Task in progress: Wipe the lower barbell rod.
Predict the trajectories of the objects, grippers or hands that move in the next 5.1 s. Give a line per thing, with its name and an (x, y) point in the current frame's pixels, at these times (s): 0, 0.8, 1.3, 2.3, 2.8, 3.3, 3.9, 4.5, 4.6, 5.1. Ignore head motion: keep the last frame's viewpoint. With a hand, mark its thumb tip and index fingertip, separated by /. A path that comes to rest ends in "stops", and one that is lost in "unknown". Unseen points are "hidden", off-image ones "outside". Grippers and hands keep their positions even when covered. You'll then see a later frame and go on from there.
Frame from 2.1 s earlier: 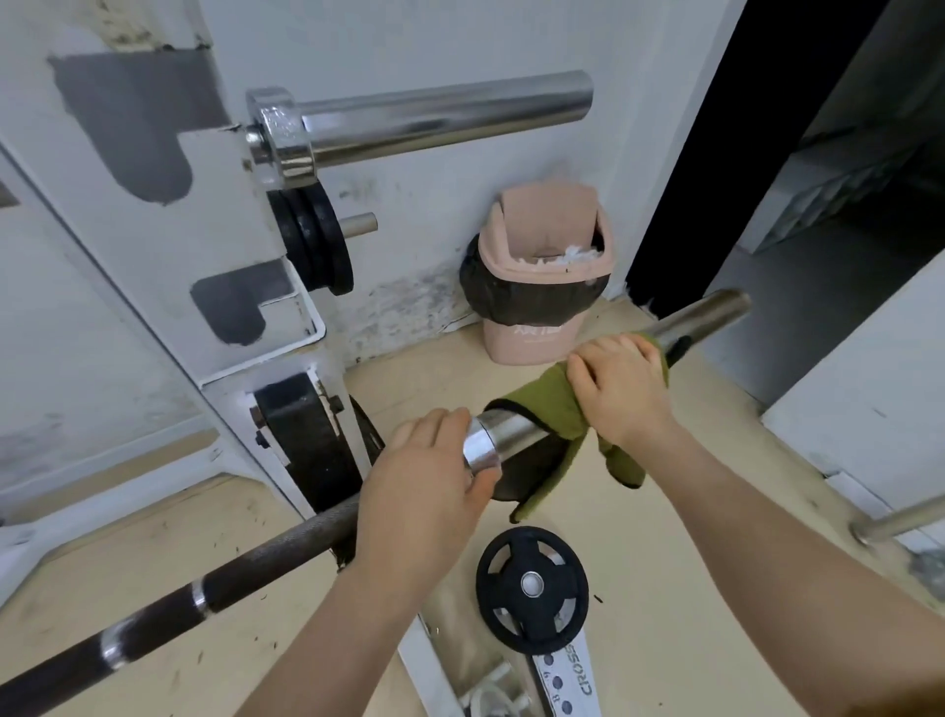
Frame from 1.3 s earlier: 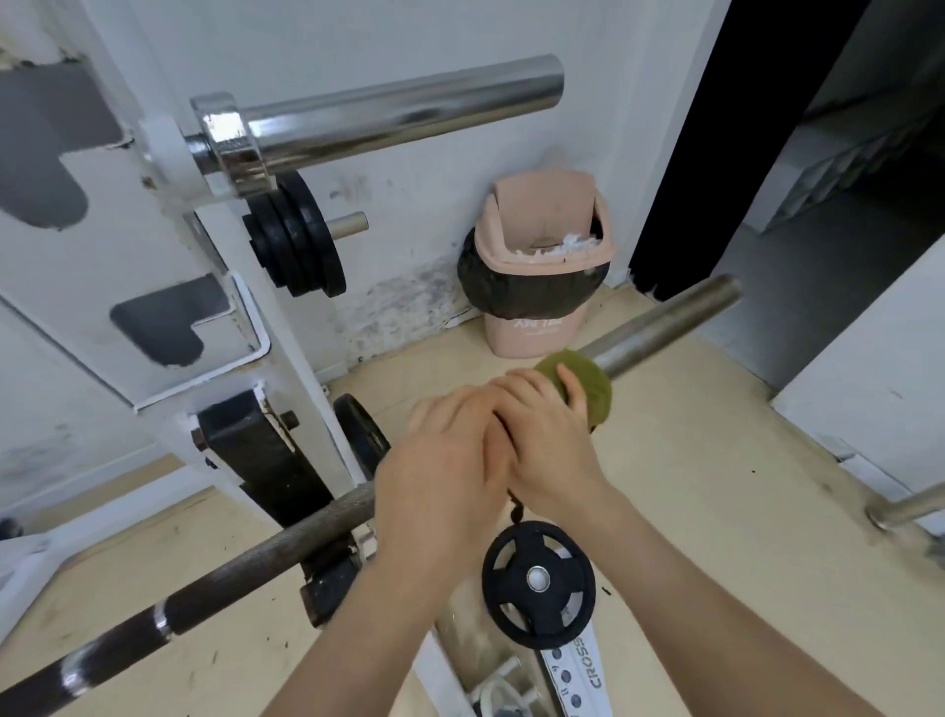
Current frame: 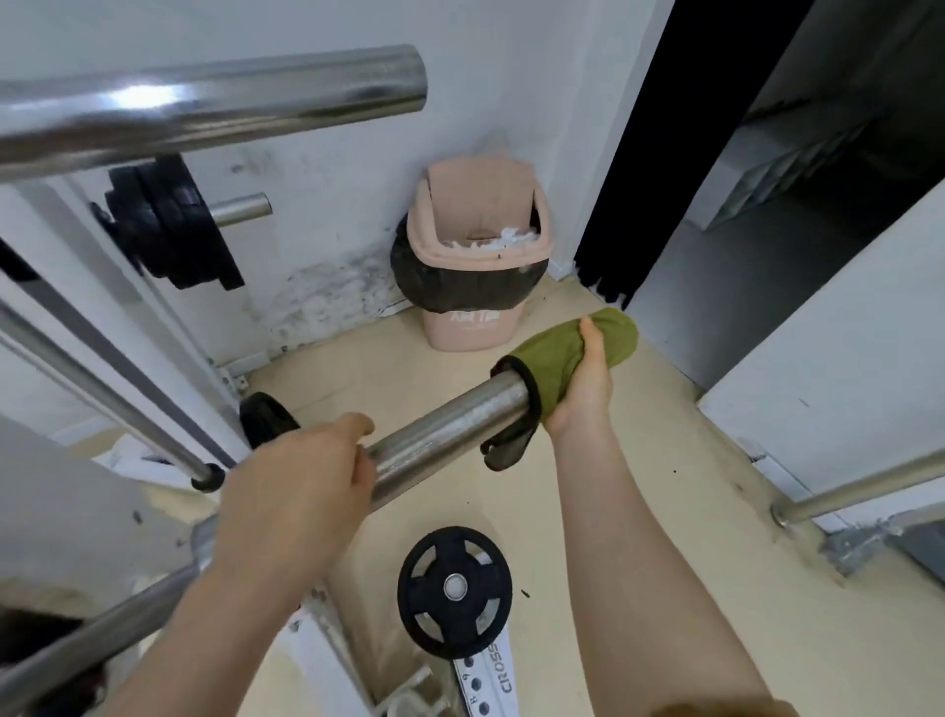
green and dark grey cloth: (555, 362) (400, 496) (518, 420) (339, 545) (331, 538) (385, 453) (389, 572) (418, 519) (464, 491) (550, 405)
left hand: (360, 433)/(376, 418) (222, 569)/(233, 491) (267, 579)/(229, 493) (234, 625)/(228, 518) (275, 583)/(301, 513) (280, 555)/(294, 507) (257, 602)/(217, 523) (272, 600)/(236, 501) (273, 594)/(237, 505) (357, 510)/(317, 482)
right hand: (572, 316)/(566, 340) (335, 558)/(352, 594) (399, 442)/(424, 400) (280, 448)/(329, 482) (336, 473)/(344, 442) (467, 322)/(430, 289) (354, 428)/(380, 465) (411, 403)/(430, 438) (453, 381)/(462, 411) (602, 319)/(633, 327)

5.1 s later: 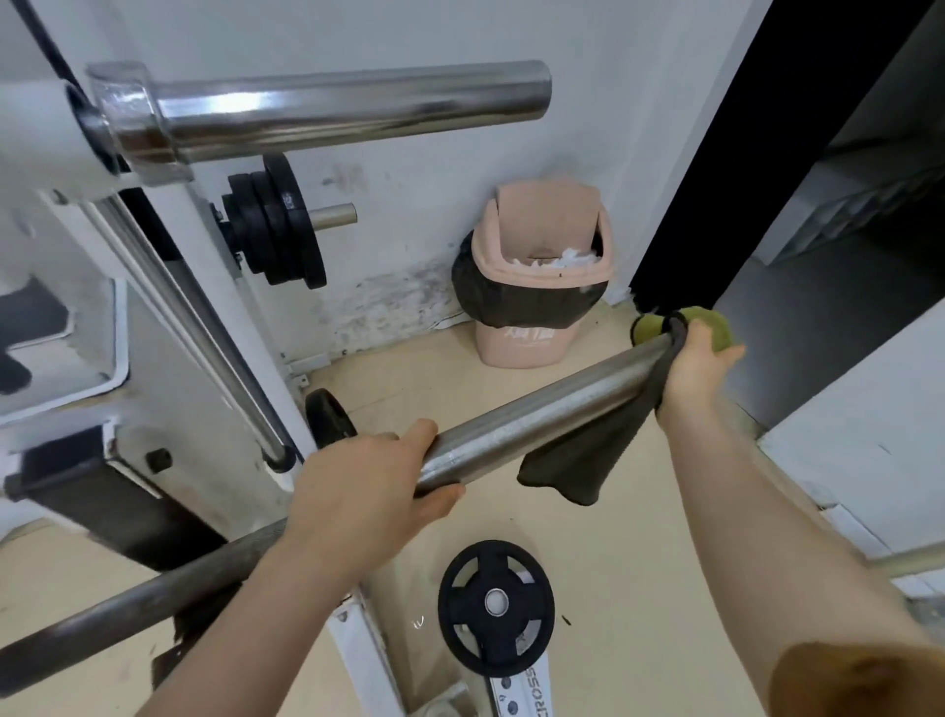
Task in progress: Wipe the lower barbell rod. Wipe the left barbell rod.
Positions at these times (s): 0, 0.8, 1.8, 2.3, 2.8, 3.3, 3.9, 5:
green and dark grey cloth: (632, 407) (340, 686) hidden hidden hidden hidden hidden hidden
left hand: (468, 471)/(430, 443) (331, 559)/(351, 455) unknown
right hand: (696, 322)/(723, 335) (402, 486)/(360, 487) unknown

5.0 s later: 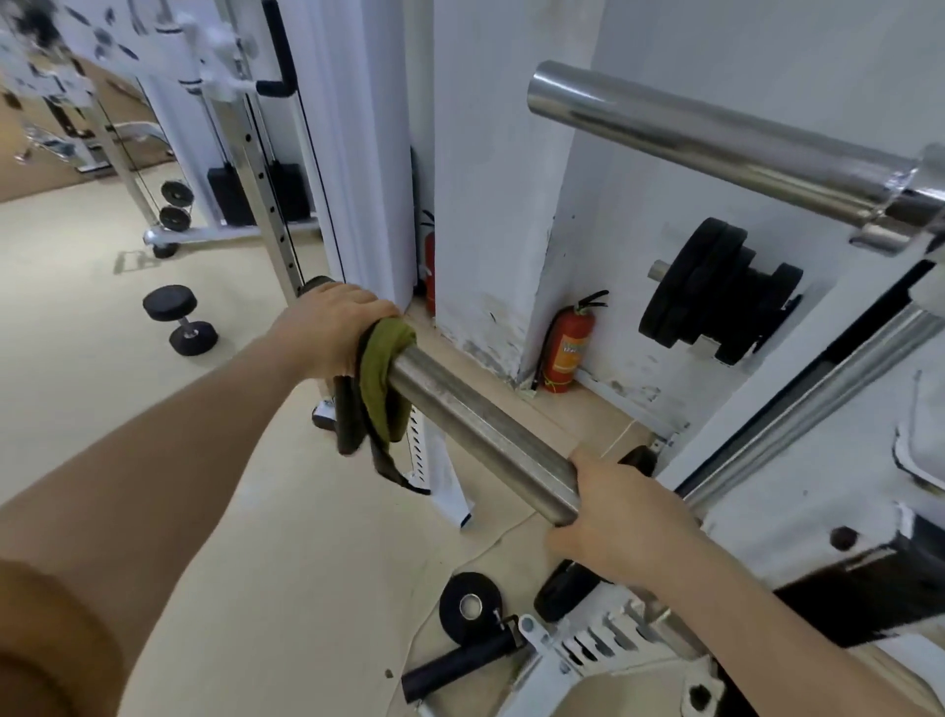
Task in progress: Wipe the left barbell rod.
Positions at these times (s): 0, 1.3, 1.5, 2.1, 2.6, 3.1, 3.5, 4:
green and dark grey cloth: (376, 384) (379, 378) (526, 524) (564, 565) (682, 621) (609, 545) (687, 610) (644, 621)
left hand: (368, 372)/(395, 324) (399, 384)/(433, 344) (529, 508)/(576, 446) (594, 561)/(610, 485) (731, 636)/(744, 588) (631, 507)/(604, 471) (750, 586)/(728, 603) (628, 576)/(625, 556)
right hand: (543, 525)/(573, 497) (550, 538)/(565, 513) (538, 540)/(561, 519) (670, 636)/(689, 542) (792, 716)/outside (785, 701)/outside outside outside

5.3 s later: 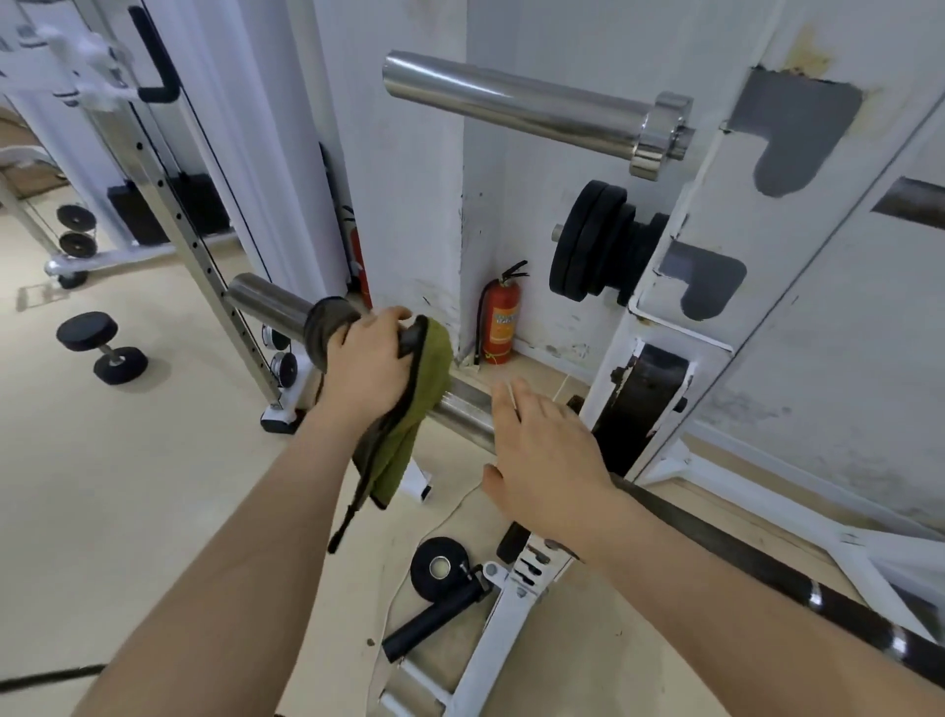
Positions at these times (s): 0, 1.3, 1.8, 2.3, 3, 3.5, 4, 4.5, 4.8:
green and dark grey cloth: (402, 392) (278, 341) (341, 361) (495, 455) (526, 453) (552, 536) (542, 525) outside outside
left hand: (404, 350)/(410, 316) (197, 285)/(219, 291) (323, 303)/(323, 318) (481, 431)/(494, 426) (555, 451)/(555, 424) (576, 433)/(560, 428) (530, 459)/(511, 480) (729, 548)/(698, 580) outside
right hand: (481, 461)/(497, 381) (402, 401)/(437, 382) (404, 386)/(432, 386) (455, 362)/(474, 403) (597, 496)/(592, 471) (577, 460)/(578, 479) (614, 450)/(587, 454) (776, 521)/(709, 571) outside

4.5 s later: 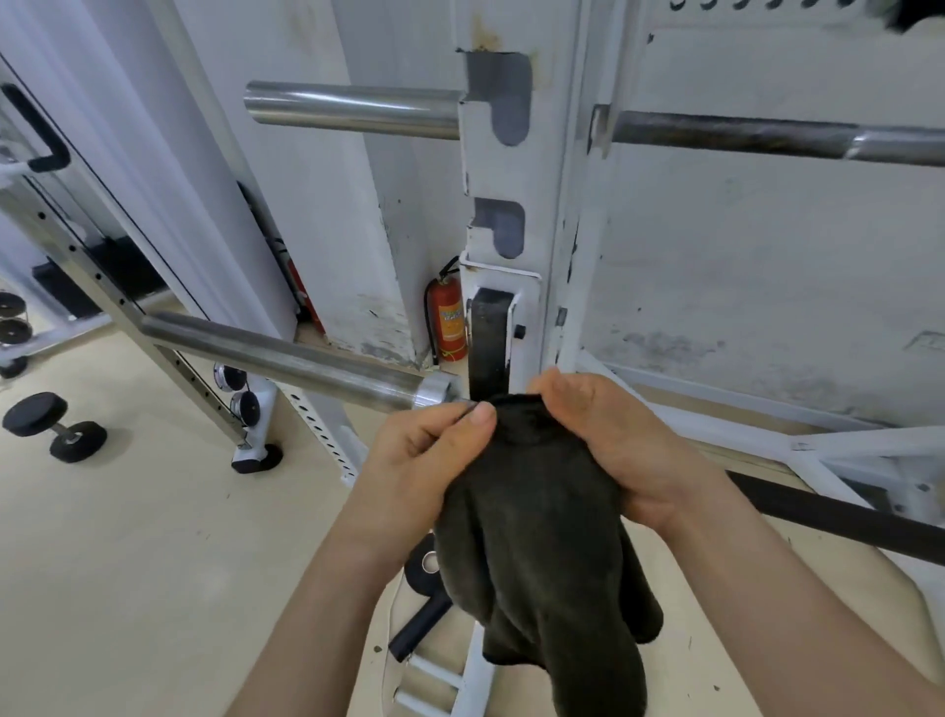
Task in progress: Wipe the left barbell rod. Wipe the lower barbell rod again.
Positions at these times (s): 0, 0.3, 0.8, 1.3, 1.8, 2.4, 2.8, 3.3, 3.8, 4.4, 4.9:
green and dark grey cloth: (543, 532) (655, 567) outside (944, 558) (840, 586) (863, 600) (799, 538) (791, 551) (738, 518) (742, 526) (700, 548)
left hand: (501, 411)/(509, 450) (648, 360)/(653, 394) (927, 445)/outside (922, 592)/outside outside/(908, 519) outside (895, 535)/(862, 521) outside (891, 528)/(877, 524) (901, 539)/(887, 537) (737, 497)/(717, 489)
right hand: (524, 381)/(503, 436) (718, 603)/(699, 597) outside outside outside outside outside outside outside outside outside

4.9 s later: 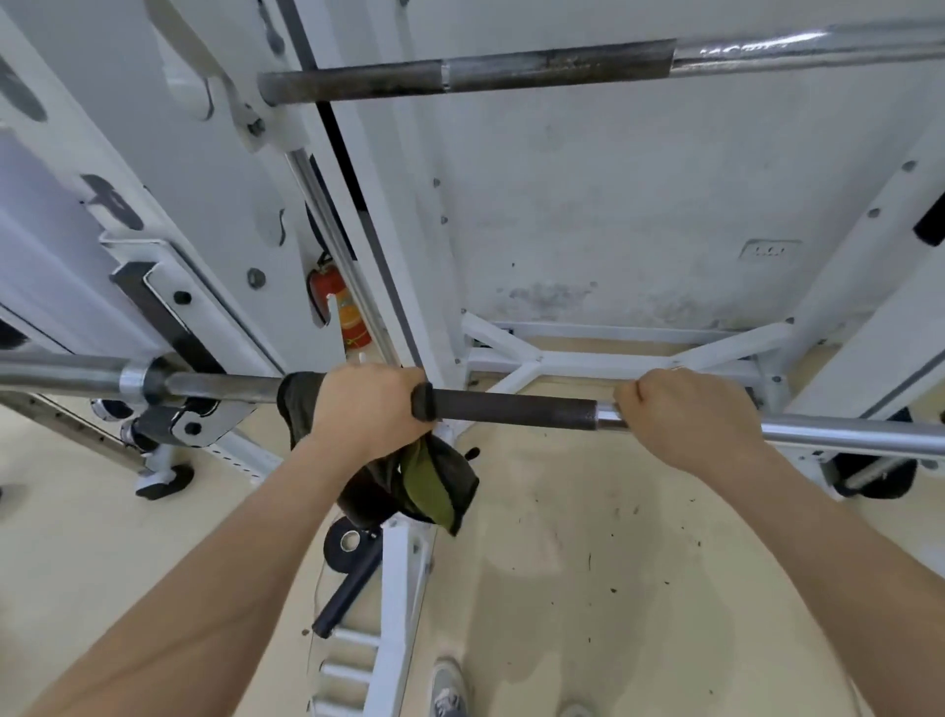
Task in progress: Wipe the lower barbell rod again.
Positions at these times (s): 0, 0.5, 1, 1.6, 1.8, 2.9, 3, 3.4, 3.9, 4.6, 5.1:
green and dark grey cloth: (391, 458) (392, 442) (343, 425) (272, 424) (323, 425) (311, 428) (295, 432) (329, 427) (259, 430) (601, 441) (585, 446)
left hand: (427, 409)/(405, 405) (494, 414)/(474, 397) (186, 366)/(210, 364) (192, 354)/(178, 357) (180, 355)/(171, 342) (187, 354)/(178, 339) (188, 357)/(180, 341) (174, 363)/(174, 340) (183, 361)/(177, 356) (589, 432)/(588, 385) (549, 441)/(533, 428)
right hand: (643, 393)/(647, 407) (524, 379)/(538, 397) (338, 401)/(368, 398) (301, 396)/(314, 390) (258, 395)/(276, 385) (317, 396)/(326, 395) (258, 392)/(263, 392) (359, 405)/(365, 393) (269, 383)/(268, 376) (589, 432)/(601, 399) (592, 452)/(606, 381)

